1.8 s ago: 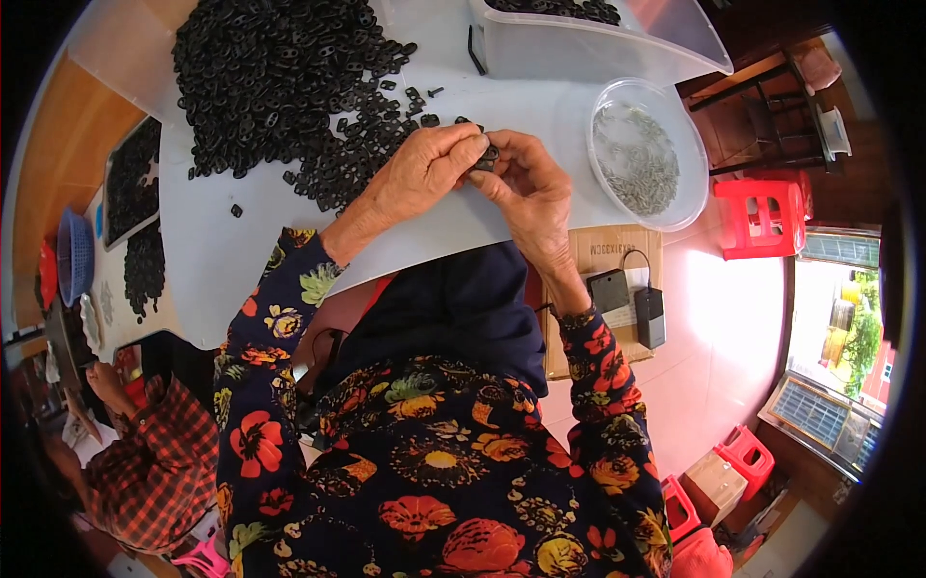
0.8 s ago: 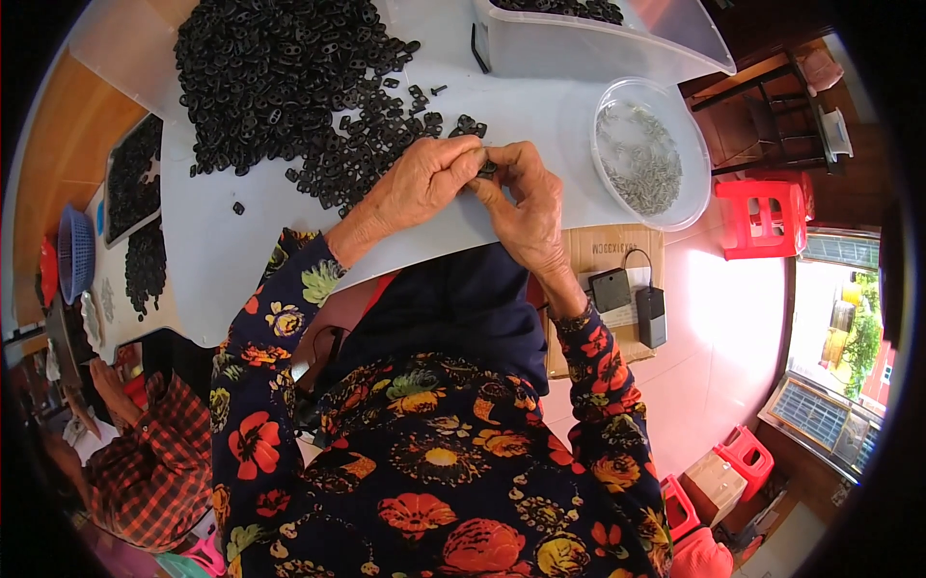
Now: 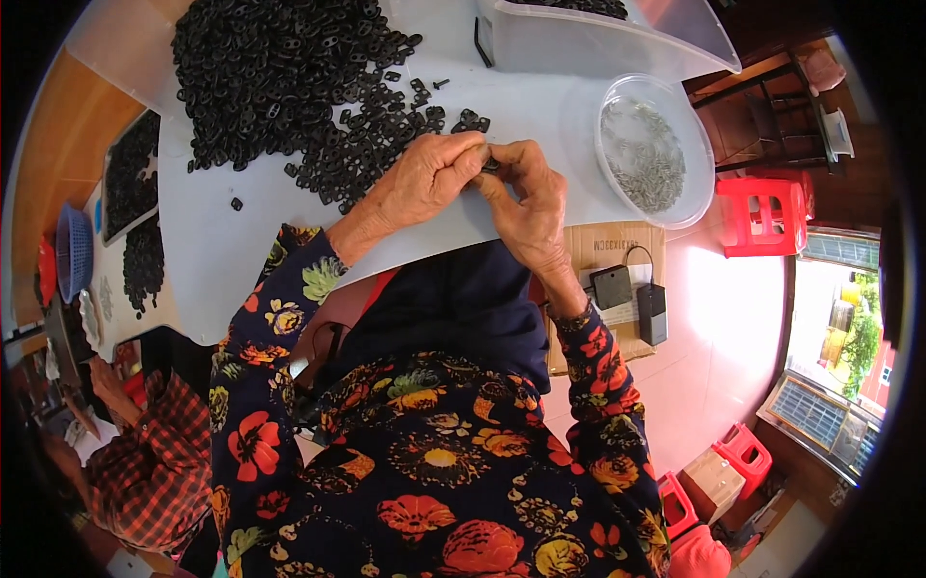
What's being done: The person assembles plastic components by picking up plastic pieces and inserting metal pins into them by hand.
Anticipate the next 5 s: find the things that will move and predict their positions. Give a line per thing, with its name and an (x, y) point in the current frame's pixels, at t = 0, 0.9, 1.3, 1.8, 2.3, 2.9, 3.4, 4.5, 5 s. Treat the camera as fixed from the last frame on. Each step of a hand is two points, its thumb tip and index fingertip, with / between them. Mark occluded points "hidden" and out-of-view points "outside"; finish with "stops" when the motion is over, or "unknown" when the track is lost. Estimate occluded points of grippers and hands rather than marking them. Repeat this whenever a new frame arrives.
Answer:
black plastic buckle assembly: (491, 165) (549, 76) hidden hidden hidden hidden hidden hidden hidden
small black plastic insert: hidden hidden hidden hidden hidden (452, 119) (470, 150) (475, 171) (471, 175)
left hand: (488, 154)/(469, 166) (483, 153)/(476, 191) (477, 179)/(466, 212) (487, 194)/(478, 213) (492, 190)/(472, 215) (481, 179)/(469, 210) (465, 157)/(466, 167) (463, 170)/(472, 170) (461, 171)/(467, 177)
right hand: (477, 174)/(491, 157) (537, 82)/(556, 64) (427, 83)/(424, 74) (431, 122)/(429, 111) (461, 110)/(459, 99) (462, 115)/(458, 102) (480, 146)/(476, 142) (654, 121)/(649, 112) (653, 125)/(643, 115)

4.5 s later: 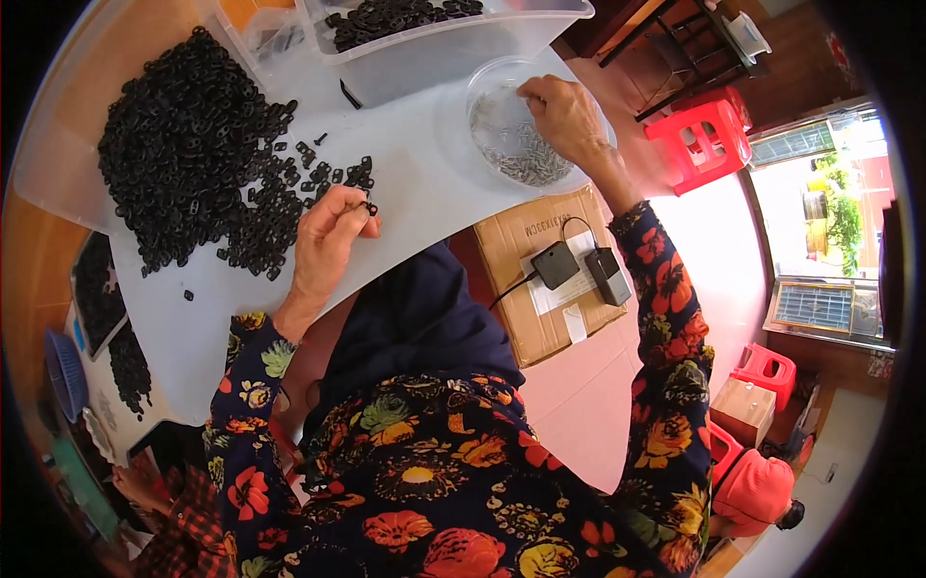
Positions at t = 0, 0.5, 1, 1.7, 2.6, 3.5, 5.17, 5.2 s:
small metal pin: hidden hidden (518, 113) (425, 164) (386, 204) (385, 205) hidden hidden
right hand: (530, 97)/(523, 91) (532, 101)/(521, 95) (528, 109)/(524, 106) (434, 168)/(426, 161) (393, 199)/(387, 186) (392, 201)/(387, 185) (376, 190)/(379, 195) (377, 188)/(380, 193)

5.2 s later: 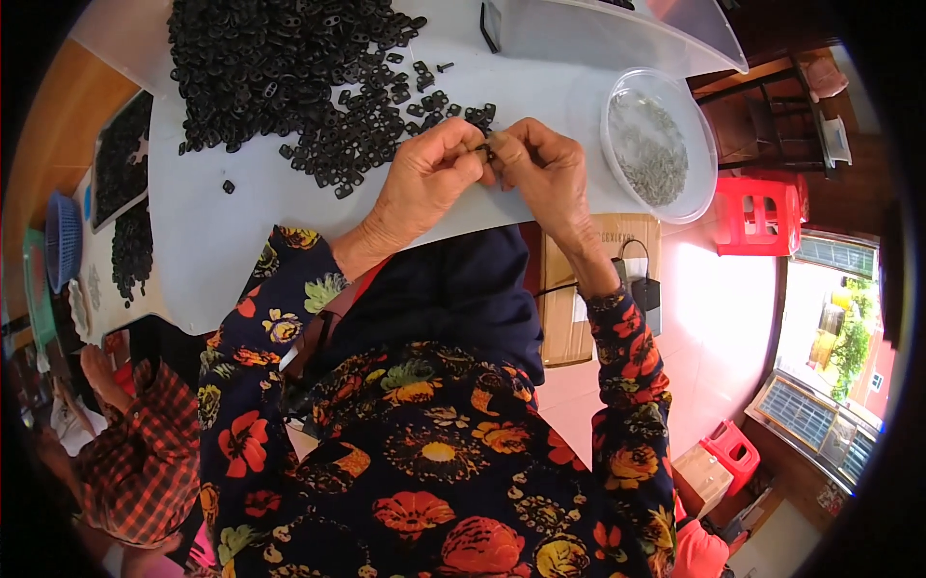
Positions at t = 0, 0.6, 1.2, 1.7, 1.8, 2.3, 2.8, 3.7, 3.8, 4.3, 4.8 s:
small black plastic insert: (486, 149) (482, 145) (520, 144) (515, 142) (514, 142) (508, 142) (519, 140) (503, 153) (501, 147) stops
black plastic oval frame: hidden hidden hidden hidden hidden (469, 114) (485, 125) (493, 123) (497, 125) (501, 122) (509, 132)
left hand: (478, 159)/(483, 158) (476, 158)/(483, 153) (432, 104)/(437, 94) (456, 156)/(473, 132) (457, 154)/(472, 128) (462, 146)/(464, 134) (481, 129)/(477, 129) (478, 118)/(487, 135) (481, 118)/(489, 136) (495, 118)/(487, 139) (502, 127)/(482, 136)
right hand: (496, 139)/(496, 146) (491, 138)/(491, 144) (525, 140)/(517, 137) (522, 141)/(510, 135) (521, 141)/(509, 135) (516, 144)/(505, 137) (534, 137)/(516, 126) (513, 149)/(511, 138) (508, 151)/(510, 134) (508, 151)/(516, 124) (511, 150)/(518, 119)

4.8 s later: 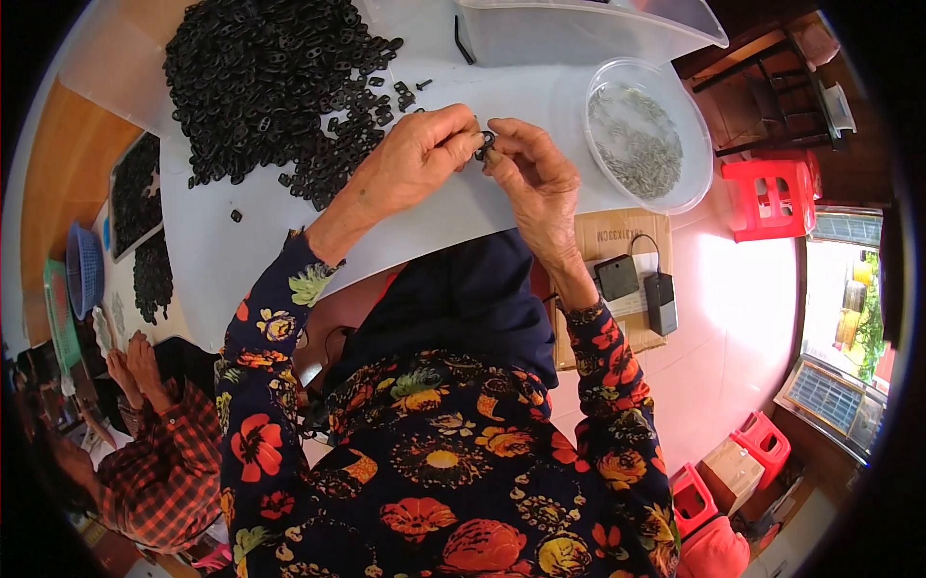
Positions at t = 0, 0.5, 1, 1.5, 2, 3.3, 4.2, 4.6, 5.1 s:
black plastic oval frame: (486, 140) (484, 142) (484, 140) (480, 157) (481, 164) (481, 168) hidden hidden hidden
left hand: (478, 137)/(461, 148) (477, 133)/(466, 155) (475, 135)/(465, 150) (471, 144)/(457, 156) (471, 153)/(454, 162) (473, 159)/(460, 167) (482, 204)/(467, 213) stops
right hand: (491, 158)/(494, 126) (491, 156)/(492, 125) (493, 154)/(493, 124) (462, 178)/(476, 141) (460, 180)/(482, 155) (464, 181)/(481, 162) (379, 120)/(363, 109) (413, 102)/(405, 93) (422, 87)/(413, 73)

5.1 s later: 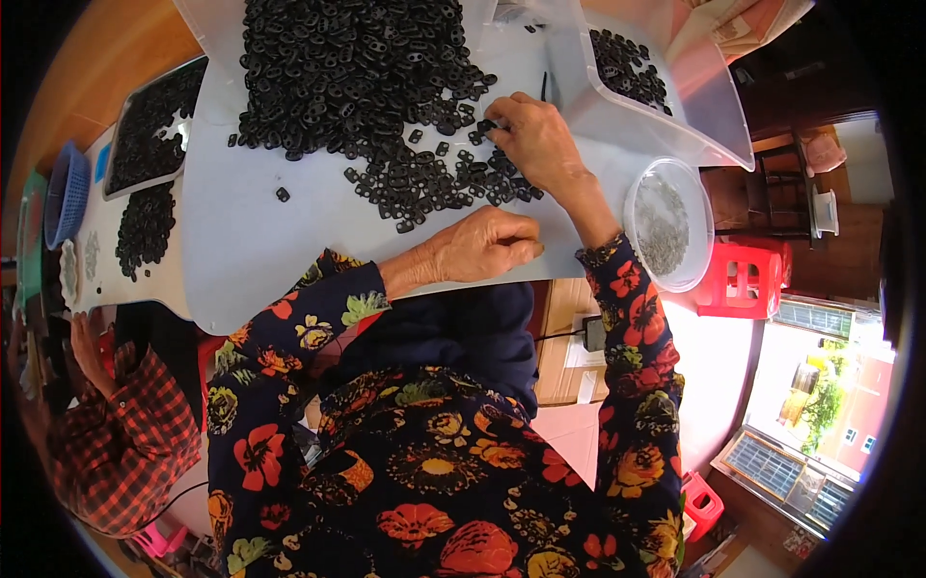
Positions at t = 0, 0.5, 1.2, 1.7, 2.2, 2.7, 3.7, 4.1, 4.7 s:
small black plastic insert: hidden (475, 130) (522, 191) (532, 202) (518, 213) (510, 218) (525, 221) (530, 215) (526, 213)
left hand: (533, 252)/(519, 255) (535, 250)/(517, 254) (509, 174)/(517, 211) (522, 201)/(532, 208) (512, 212)/(520, 217) (503, 212)/(507, 226) (520, 218)/(519, 231) (521, 216)/(521, 225) (513, 216)/(521, 219)
right hand: (498, 127)/(494, 111) (487, 131)/(481, 118) (538, 195)/(540, 185) (541, 212)/(542, 202) (541, 220)/(539, 221) (651, 200)/(651, 196) (554, 214)/(552, 209) (543, 208)/(545, 196) (540, 210)/(542, 197)

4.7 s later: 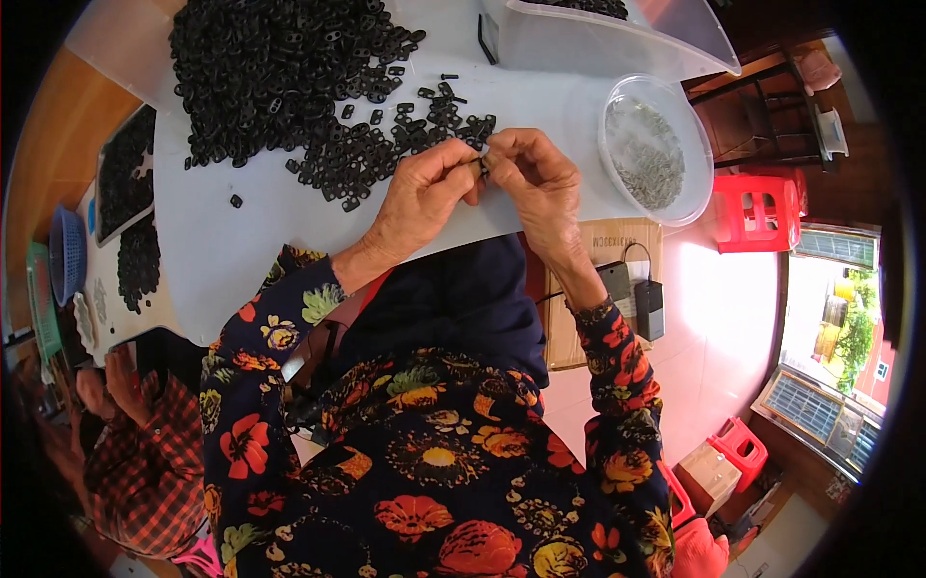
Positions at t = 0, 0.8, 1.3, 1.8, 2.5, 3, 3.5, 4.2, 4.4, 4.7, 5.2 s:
black plastic oval frame: hidden hidden hidden hidden (451, 114) (476, 134) (483, 136) (486, 144) (485, 152) (485, 164) (492, 169)
left hand: (469, 172)/(480, 174) (469, 170)/(475, 175) (472, 165)/(479, 171) (411, 123)/(418, 113) (445, 121)/(442, 120) (467, 133)/(468, 135) (476, 136)/(474, 139) (481, 136)/(471, 154) (479, 136)/(474, 155) (480, 148)/(466, 170) (486, 156)/(474, 176)
right hand: (496, 159)/(495, 145) (499, 139)/(492, 148) (481, 150)/(481, 152) (495, 157)/(499, 154) (482, 167)/(485, 152) (486, 160)/(491, 141) (489, 156)/(495, 131) (479, 162)/(488, 129) (469, 170)/(481, 137) (472, 179)/(485, 148) (473, 178)/(488, 158)

